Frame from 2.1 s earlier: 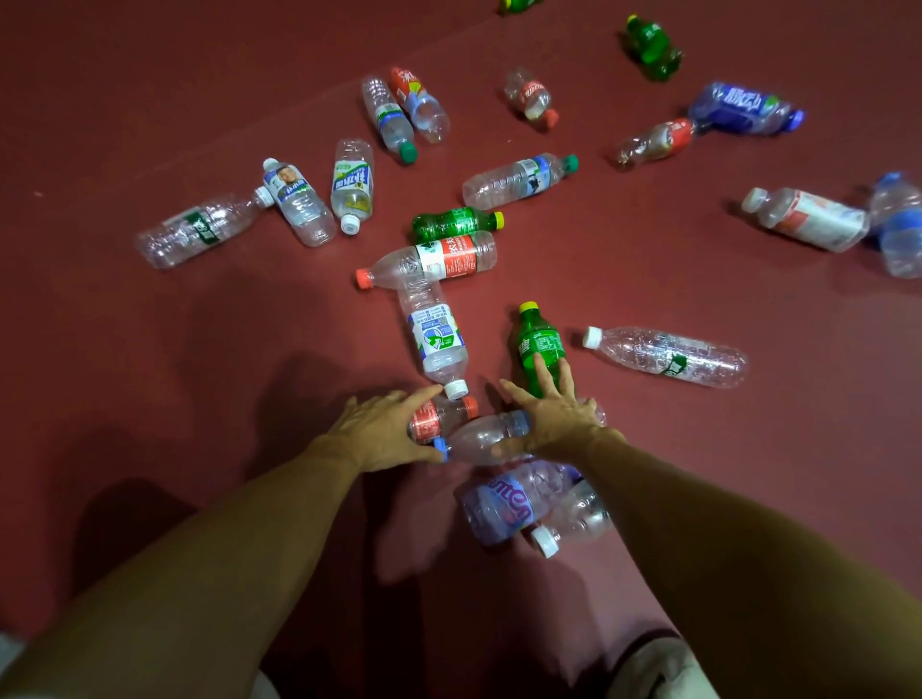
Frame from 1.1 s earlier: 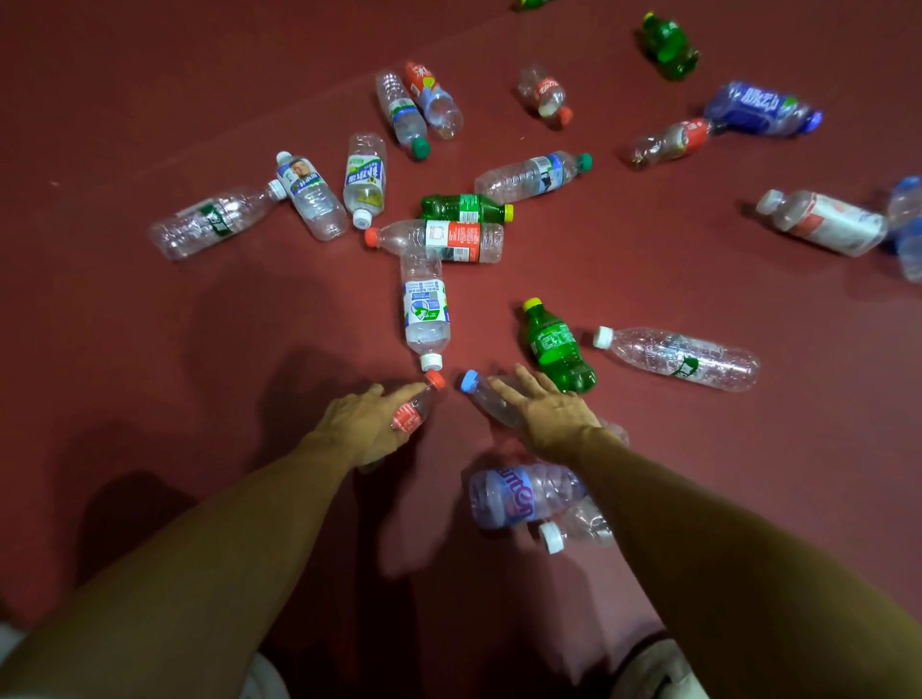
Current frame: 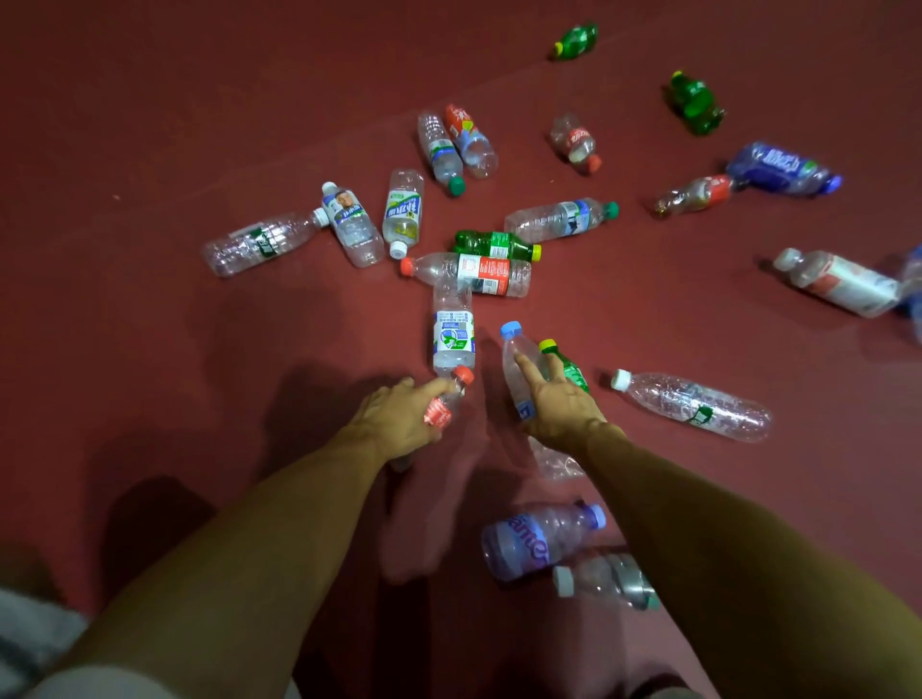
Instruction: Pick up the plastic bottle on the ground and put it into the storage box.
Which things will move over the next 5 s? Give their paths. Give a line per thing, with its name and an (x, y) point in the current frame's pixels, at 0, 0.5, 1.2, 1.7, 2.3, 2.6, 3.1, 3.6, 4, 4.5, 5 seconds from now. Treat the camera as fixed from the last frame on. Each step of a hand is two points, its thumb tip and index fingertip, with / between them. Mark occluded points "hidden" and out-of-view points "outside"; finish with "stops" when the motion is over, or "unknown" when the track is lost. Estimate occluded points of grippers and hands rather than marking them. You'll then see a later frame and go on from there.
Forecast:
small clear bottle with red cap and red label: (434, 415) (332, 27) hidden hidden hidden hidden hidden hidden hidden hidden hidden
tall clear bottle with blue cap and blue label: (536, 402) (578, 116) hidden hidden hidden hidden hidden hidden hidden hidden hidden
left hand: (443, 434)/(454, 380) outside unknown
right hand: (525, 419)/(518, 346) (576, 40)/outside unknown

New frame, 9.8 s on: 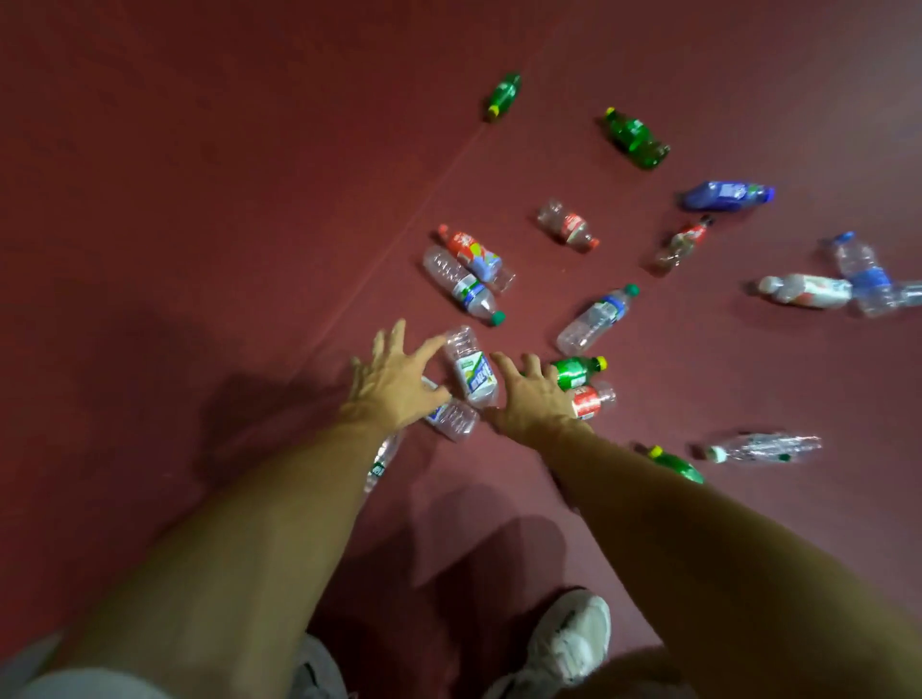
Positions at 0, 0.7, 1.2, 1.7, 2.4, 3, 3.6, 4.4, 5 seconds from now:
clear bottle with white cap and dark green label: (380, 460) (379, 443) (379, 438) (380, 439) (386, 447) (388, 442) (296, 355) hidden hidden
clear bottle with white cap and blue picture label: (445, 412) (428, 397) (432, 396) (430, 392) (443, 405) (442, 403) (425, 260) hidden hidden
left hand: (446, 388)/(443, 331) (388, 445)/(394, 397) (392, 434)/(388, 398) (396, 431)/(385, 395) (396, 451)/(395, 401) (407, 449)/(396, 401) (342, 356)/(314, 259) unknown
right hand: (482, 406)/(495, 349) (436, 420)/(431, 382) (429, 417)/(436, 382) (438, 421)/(431, 380) (440, 434)/(429, 391) (438, 433)/(433, 389) (405, 313)/(389, 215) unknown

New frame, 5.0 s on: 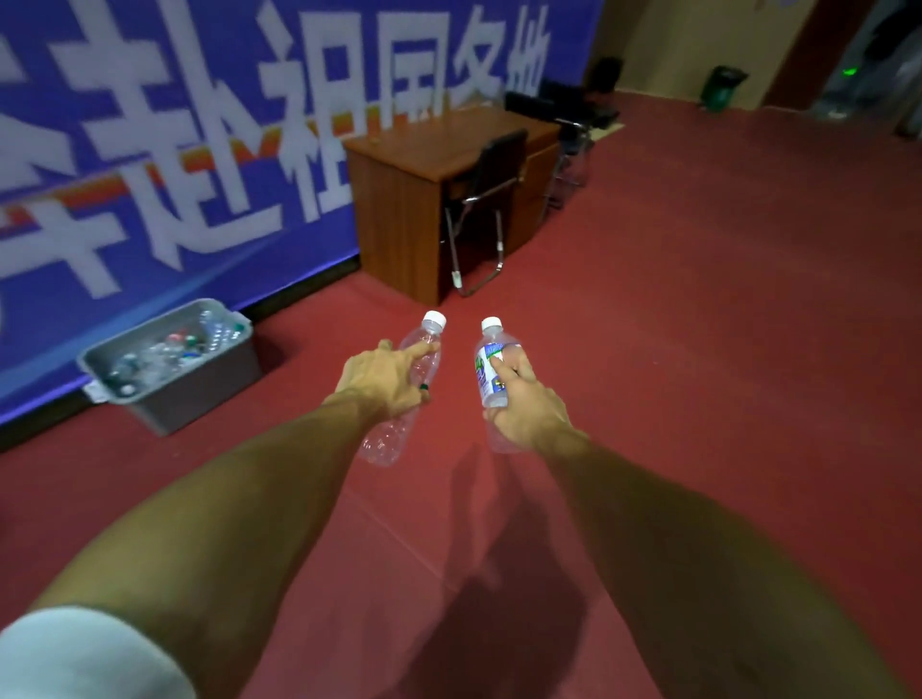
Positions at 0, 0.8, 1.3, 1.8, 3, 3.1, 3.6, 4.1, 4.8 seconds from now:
clear bottle with white cap and dark green label: (405, 389) (227, 258) (98, 221) (51, 192) (123, 300) (123, 301) (123, 301) hidden hidden
clear bottle with white cap and blue picture label: (503, 382) (300, 264) (197, 249) (139, 224) (186, 326) (184, 326) (184, 326) hidden hidden
left hand: (430, 389)/(437, 340) (244, 276)/(232, 242) (131, 239)/(110, 211) (81, 218)/(54, 193) (145, 311)/(133, 293) (140, 314)/(131, 297) (96, 230)/(88, 222) (82, 165)/(87, 148) (210, 169)/(236, 149)
right hand: (488, 407)/(493, 357) (295, 264)/(279, 230) (180, 232)/(165, 211) (115, 205)/(106, 186) (157, 317)/(167, 292) (158, 315)/(166, 292) (120, 231)/(127, 218) (118, 171)/(134, 153) (243, 194)/(276, 176)

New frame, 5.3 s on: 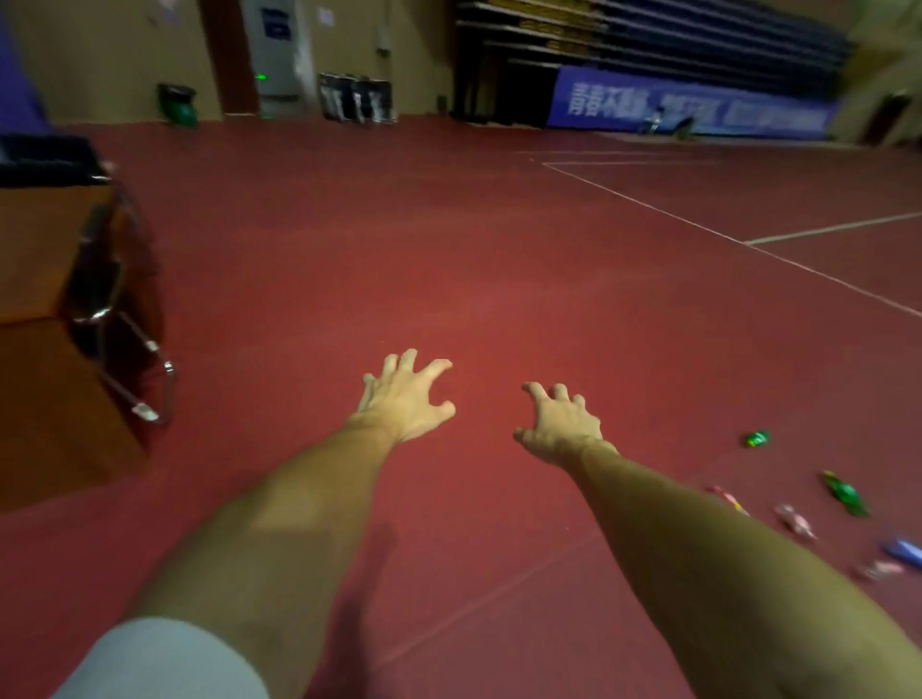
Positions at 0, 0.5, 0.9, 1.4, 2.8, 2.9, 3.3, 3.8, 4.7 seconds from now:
clear bottle with green cap and blue-green label: hidden hidden (727, 522) (727, 522) (727, 522) (727, 522) (717, 517) (719, 518) (744, 533)
left hand: (448, 403)/(448, 360) (641, 355)/(649, 329) (742, 343)/(754, 325) (828, 328)/(840, 314) (738, 527)/(762, 519) (733, 535)/(755, 525) (718, 527)/(732, 518) (723, 526)/(732, 514) (741, 538)/(764, 535)
right hand: (512, 428)/(524, 382) (679, 386)/(698, 361) (776, 376)/(800, 357) (864, 360)/(885, 343) (754, 533)/(778, 533) (745, 539)/(771, 541) (738, 529)/(762, 532) (738, 533)/(764, 535) (775, 574)/(799, 575)

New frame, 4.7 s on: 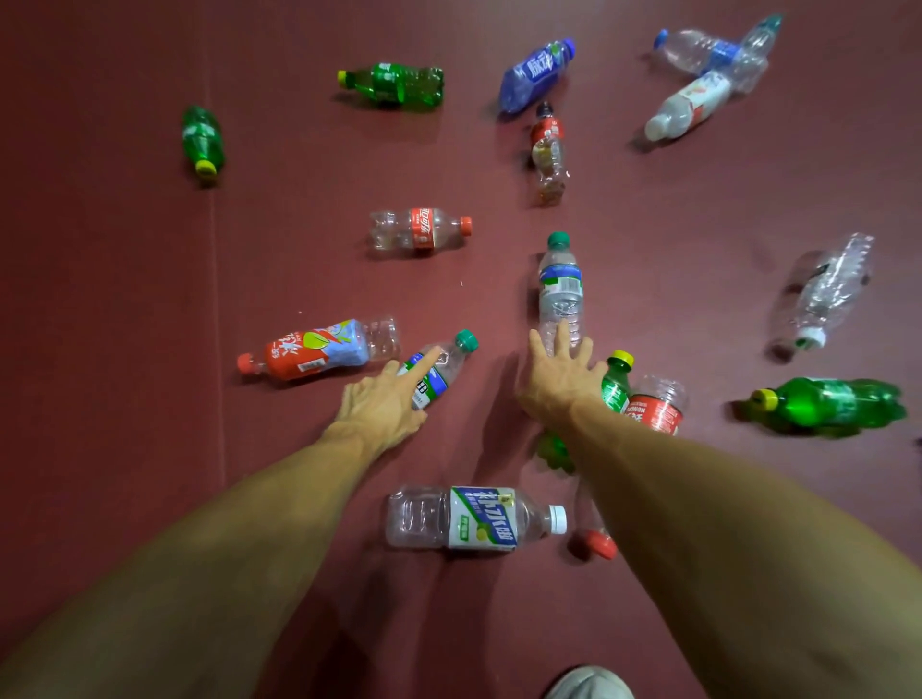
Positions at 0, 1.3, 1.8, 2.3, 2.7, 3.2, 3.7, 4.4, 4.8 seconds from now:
clear bottle with green cap and blue-green label: (413, 386) (404, 408) (401, 408) (393, 400) (368, 59) hidden hidden hidden hidden
clear bottle with green cap and blue-green label: (560, 300) (490, 364) (496, 354) (493, 332) (650, 10) hidden hidden hidden hidden
left hand: (423, 406)/(434, 342) (416, 425)/(410, 356) (418, 431)/(407, 357) (409, 418)/(411, 344) (440, 84)/outside unknown
right hand: (527, 386)/(538, 328) (477, 397)/(498, 376) (478, 412)/(490, 335) (486, 370)/(476, 313) (614, 91)/outside unknown

